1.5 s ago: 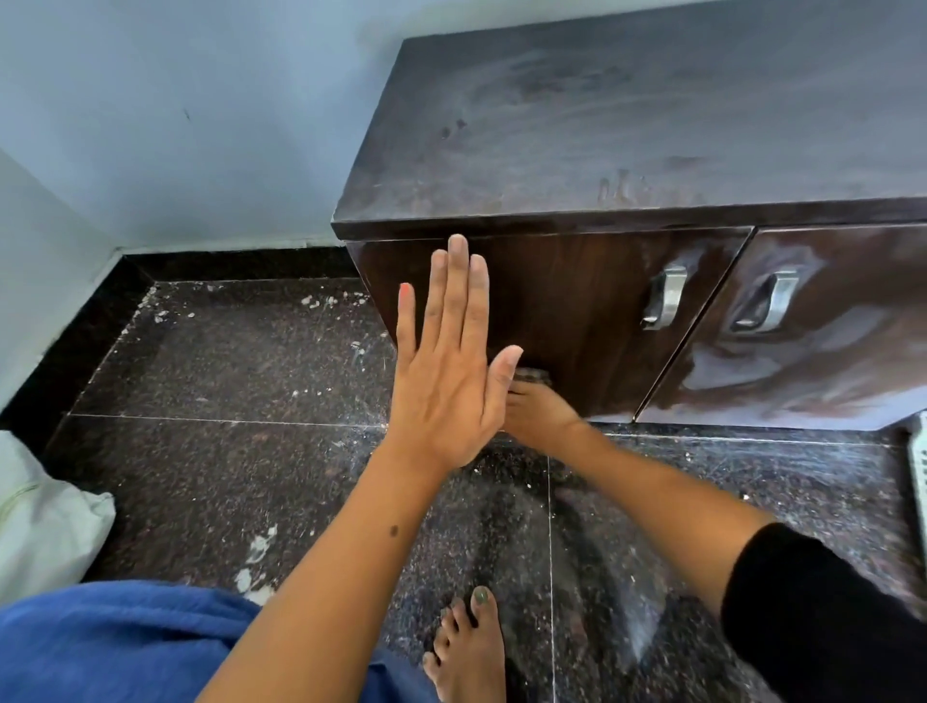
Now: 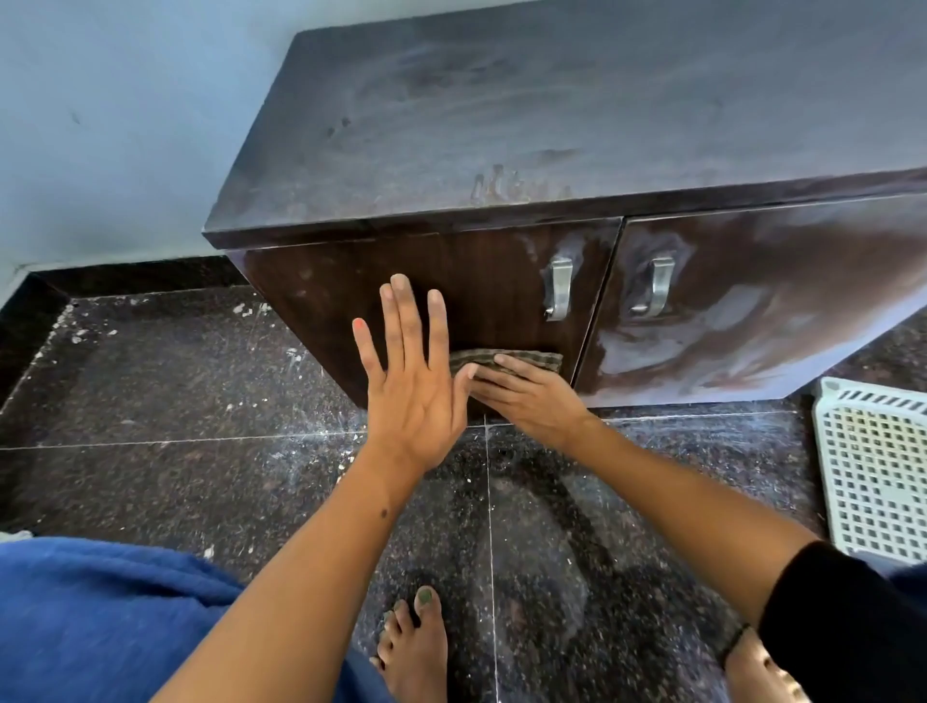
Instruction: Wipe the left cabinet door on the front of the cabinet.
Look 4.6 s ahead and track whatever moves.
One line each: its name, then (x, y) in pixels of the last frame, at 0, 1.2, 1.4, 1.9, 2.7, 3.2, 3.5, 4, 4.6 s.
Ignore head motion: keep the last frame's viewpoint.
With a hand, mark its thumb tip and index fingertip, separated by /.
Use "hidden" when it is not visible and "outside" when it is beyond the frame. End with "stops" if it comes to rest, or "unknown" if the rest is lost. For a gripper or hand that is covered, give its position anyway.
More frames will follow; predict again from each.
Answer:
olive checkered rag: (507, 362) (728, 312) (750, 292) (569, 355) (727, 395) (613, 265) (602, 266) (809, 265) (803, 248)
left hand: (468, 353)/(423, 286) (570, 338)/(543, 262) (575, 337)/(541, 263) (564, 347)/(539, 269) (564, 337)/(538, 266) (562, 343)/(535, 269) (566, 340)/(540, 267) (568, 339)/(541, 266) (591, 326)/(574, 251)
right hand: (501, 400)/(460, 378) (651, 357)/(751, 296) (678, 344)/(771, 262) (550, 404)/(546, 334) (740, 408)/(744, 386) (644, 311)/(614, 262) (576, 312)/(606, 257) (789, 309)/(866, 236) (797, 282)/(866, 200)

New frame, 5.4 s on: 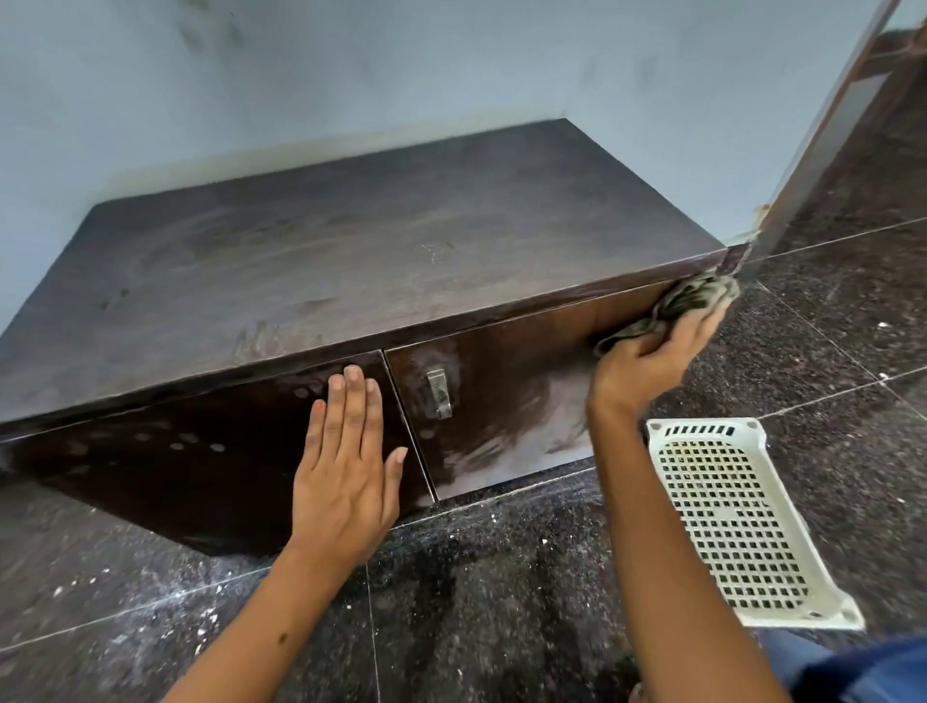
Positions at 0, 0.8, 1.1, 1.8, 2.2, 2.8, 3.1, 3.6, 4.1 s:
olive checkered rag: (681, 307) (638, 397) (517, 401) (452, 472) (477, 479) (482, 430) (513, 435) (600, 388) (617, 427)
left hand: (397, 439)/(362, 376) (396, 443)/(363, 376) (390, 440)/(363, 375) (389, 442)/(363, 374) (390, 443)/(363, 375) (389, 442)/(363, 375) (387, 438)/(363, 374) (410, 437)/(373, 371) (448, 425)/(423, 359)
right hand: (654, 329)/(692, 296) (610, 406)/(643, 402) (493, 413)/(548, 400) (450, 453)/(441, 462) (458, 471)/(468, 476) (482, 424)/(504, 430) (487, 424)/(517, 429) (584, 391)/(621, 399) (608, 433)/(640, 424)

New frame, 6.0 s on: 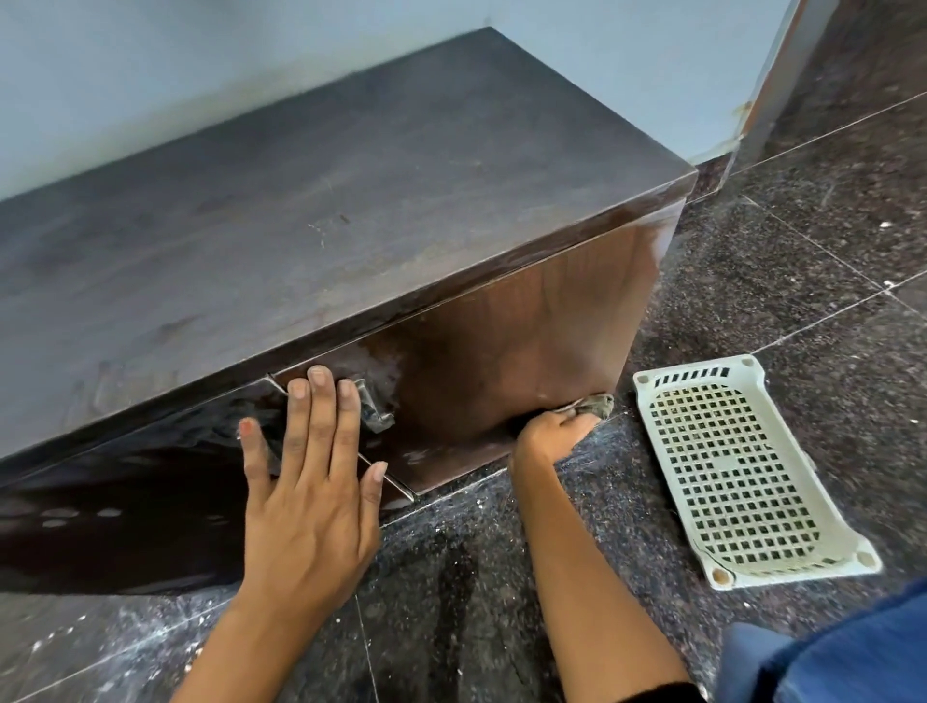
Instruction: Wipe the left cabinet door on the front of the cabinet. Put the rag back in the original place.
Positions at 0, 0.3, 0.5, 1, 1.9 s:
olive checkered rag: hidden (462, 465) (417, 474) (566, 431) (726, 478)
left hand: (375, 457)/(336, 377) (373, 454)/(336, 375) (377, 460)/(337, 381) (514, 443)/(457, 380) (707, 441)/(706, 451)

